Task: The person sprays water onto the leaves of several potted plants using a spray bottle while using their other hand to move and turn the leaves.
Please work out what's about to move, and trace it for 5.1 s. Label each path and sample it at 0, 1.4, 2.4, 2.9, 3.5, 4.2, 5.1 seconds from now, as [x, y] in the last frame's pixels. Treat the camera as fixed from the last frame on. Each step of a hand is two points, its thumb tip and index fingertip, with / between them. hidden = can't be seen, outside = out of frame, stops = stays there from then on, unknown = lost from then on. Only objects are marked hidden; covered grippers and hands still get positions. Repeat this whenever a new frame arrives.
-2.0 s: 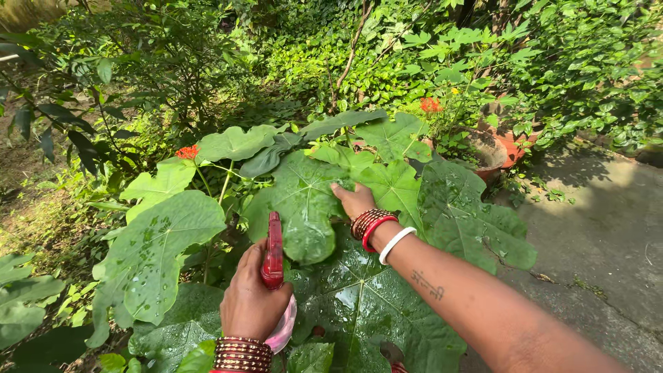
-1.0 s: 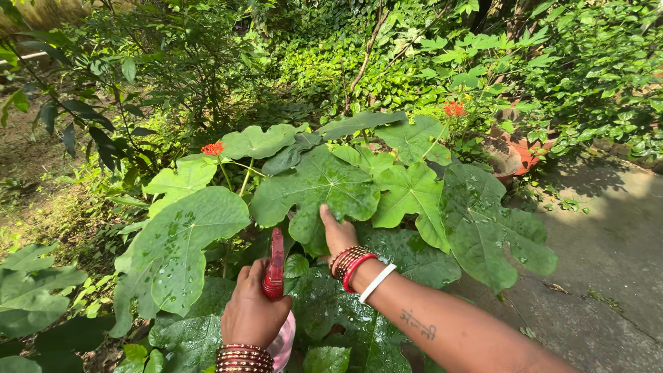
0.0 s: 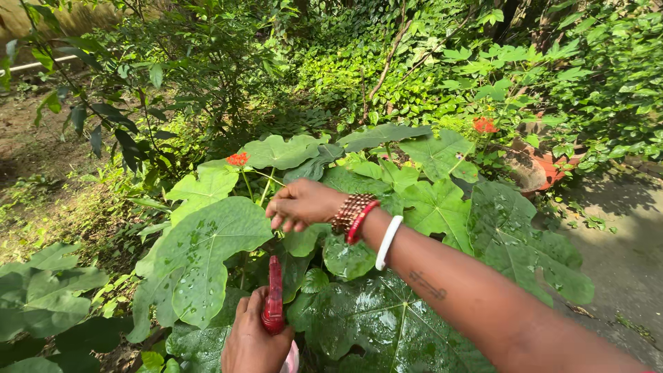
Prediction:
pink spray bottle with red trigger: [278, 326] [291, 318] [304, 323] [340, 308] [368, 265] [359, 264] [392, 239]
glossy green lobed leaf: [350, 212] [361, 222] [341, 206] [342, 201] [348, 206] [348, 193] [348, 193]
left hand: [288, 328]/[266, 283] [294, 319]/[284, 286] [312, 316]/[300, 274] [347, 299]/[336, 258] [370, 256]/[362, 233] [365, 258]/[352, 221] [398, 229]/[391, 201]
right hand: [273, 209]/[272, 220] [316, 245]/[314, 217] [333, 238]/[331, 205] [363, 208]/[382, 181] [377, 244]/[371, 223] [366, 190]/[382, 167] [410, 158]/[405, 159]

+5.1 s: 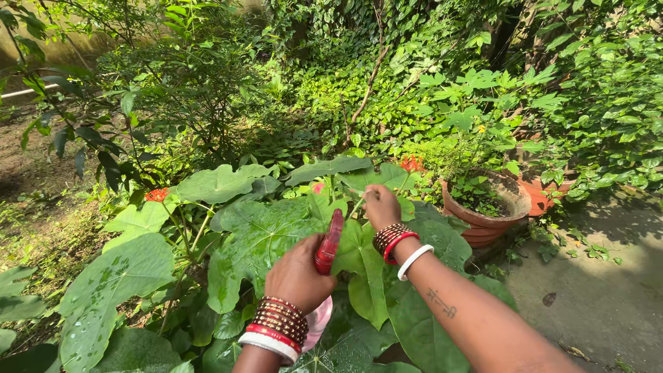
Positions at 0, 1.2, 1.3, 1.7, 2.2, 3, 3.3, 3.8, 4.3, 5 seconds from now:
pink spray bottle with red trigger: [321, 285] [339, 256] [339, 256] [339, 257] [340, 251] [342, 247] [337, 246] [329, 258] [252, 272] [239, 280]
dark green lobed leaf: [327, 169] [327, 169] [327, 169] [327, 169] [341, 171] [370, 158] [372, 157] [335, 174] [344, 170] [344, 170]
pale green lobed leaf: [219, 183] [219, 183] [219, 183] [219, 183] [219, 183] [219, 183] [219, 183] [219, 183] [219, 183] [250, 196]
left hand: [328, 274]/[325, 243] [342, 246]/[335, 228] [343, 246]/[336, 224] [343, 246]/[334, 226] [343, 241]/[335, 220] [345, 235]/[340, 217] [341, 235]/[337, 218] [336, 245]/[325, 225] [260, 257]/[245, 243] [244, 269]/[231, 256]
right hand: [369, 192]/[367, 192] [364, 183]/[369, 187] [367, 178]/[368, 185] [343, 175]/[345, 146] [355, 197]/[354, 195] [369, 214]/[369, 211] [372, 218]/[372, 214] [349, 196]/[357, 184] [301, 200]/[297, 195] [280, 217]/[287, 215]

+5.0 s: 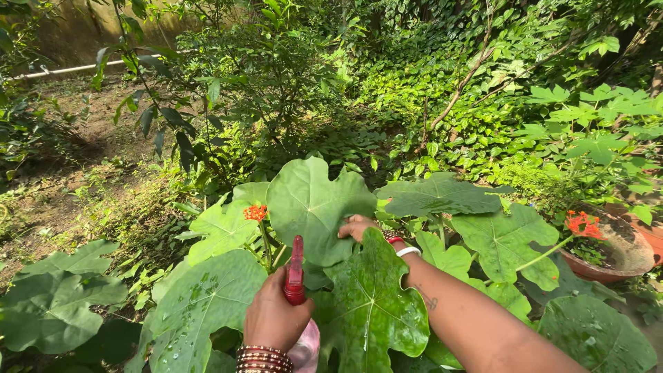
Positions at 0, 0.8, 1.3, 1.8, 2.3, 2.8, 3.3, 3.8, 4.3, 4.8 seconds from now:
pink spray bottle with red trigger: [299, 313] [295, 309] [296, 315] [295, 313] [306, 291] [311, 254] [377, 254] [404, 262] [398, 253] [390, 257]
pale green lobed leaf: [314, 207] [316, 201] [304, 192] [304, 197] [305, 201] [305, 201] [310, 200] [317, 207] [315, 215] [317, 202]
left hand: [306, 301]/[292, 281] [300, 293]/[284, 260] [299, 299]/[285, 266] [304, 296]/[284, 262] [323, 264]/[286, 237] [315, 227]/[285, 197] [300, 211]/[285, 223] [303, 232]/[286, 220] [298, 240]/[291, 234] [277, 215]/[282, 215]
right hand: [339, 228]/[346, 225] [343, 221]/[359, 206] [303, 239]/[292, 215] [312, 241]/[304, 217] [314, 301]/[295, 247] [304, 261]/[284, 199] [354, 229]/[345, 216] [372, 244]/[355, 234] [363, 234]/[357, 226] [358, 248]/[339, 231]

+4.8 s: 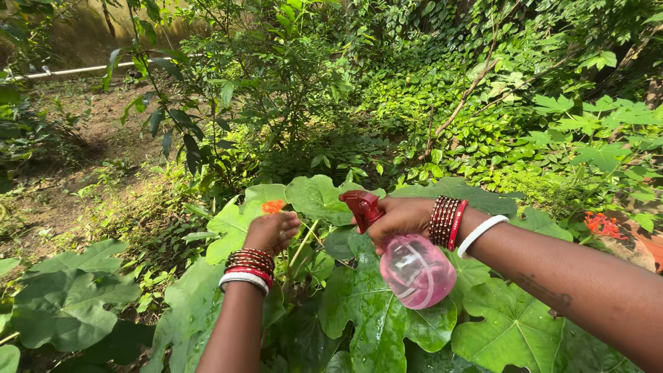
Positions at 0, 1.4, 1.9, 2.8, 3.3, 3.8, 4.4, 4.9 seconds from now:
pink spray bottle with red trigger: [404, 255] [349, 281] [388, 280] [403, 305] [408, 324] [414, 366] outside outside
left hand: [287, 214]/[292, 214] [238, 257]/[241, 257] [280, 264]/[268, 274] [240, 239]/[231, 254] [219, 290]/[216, 300] [247, 313]/[218, 305] [266, 313]/[260, 307] [268, 320]/[265, 316]
right hand: [373, 245]/[353, 229] [313, 272]/[309, 260] [346, 275]/[343, 264] [357, 296]/[347, 279] [362, 308]/[341, 286] [366, 349]/[363, 332] outside/[355, 366] outside/[325, 371]

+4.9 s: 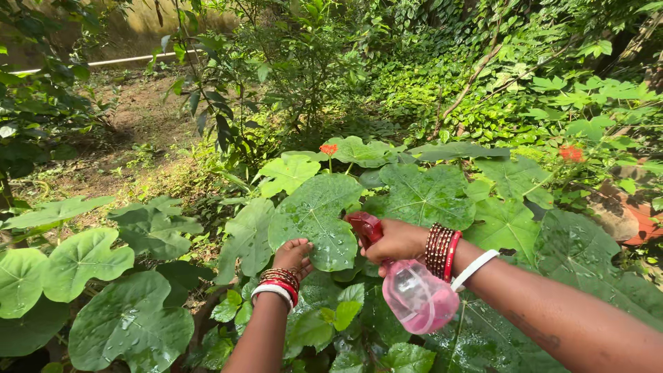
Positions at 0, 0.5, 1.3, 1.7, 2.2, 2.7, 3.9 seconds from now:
pink spray bottle with red trigger: [405, 278] [405, 287] [375, 283] [345, 313] [318, 340] [300, 360] outside
left hand: [310, 244]/[307, 242] [315, 254]/[303, 243] [395, 266]/[364, 220] [356, 287]/[322, 238] [326, 309]/[295, 267] [311, 339]/[264, 300] [277, 366]/[262, 320]
right hand: [370, 260]/[367, 250] [368, 266]/[364, 253] [337, 251]/[351, 226] [312, 303]/[316, 261] [290, 340]/[284, 284] [339, 269]/[331, 264] [330, 258]/[330, 252]

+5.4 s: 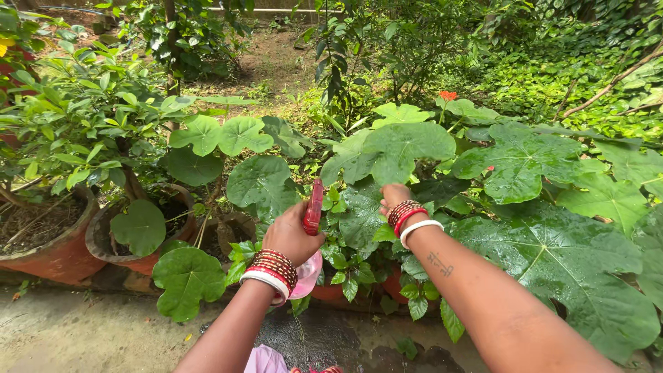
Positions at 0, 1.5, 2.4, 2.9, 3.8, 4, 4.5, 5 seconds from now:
pink spray bottle with red trigger: [309, 247] [308, 250] [310, 255] [311, 262] [304, 260] [304, 261] [305, 268] [303, 284]
left hand: [323, 236]/[309, 202] [316, 222]/[309, 198] [309, 233]/[309, 202] [310, 242]/[309, 213] [312, 247]/[302, 219] [316, 246]/[305, 218] [309, 256]/[308, 224] [312, 269]/[310, 233]
right hand: [382, 189]/[386, 186] [289, 235]/[294, 212] [295, 241]/[300, 208] [296, 250]/[304, 216] [292, 247]/[304, 216] [291, 248]/[302, 220] [294, 264]/[299, 232] [292, 269]/[297, 247]

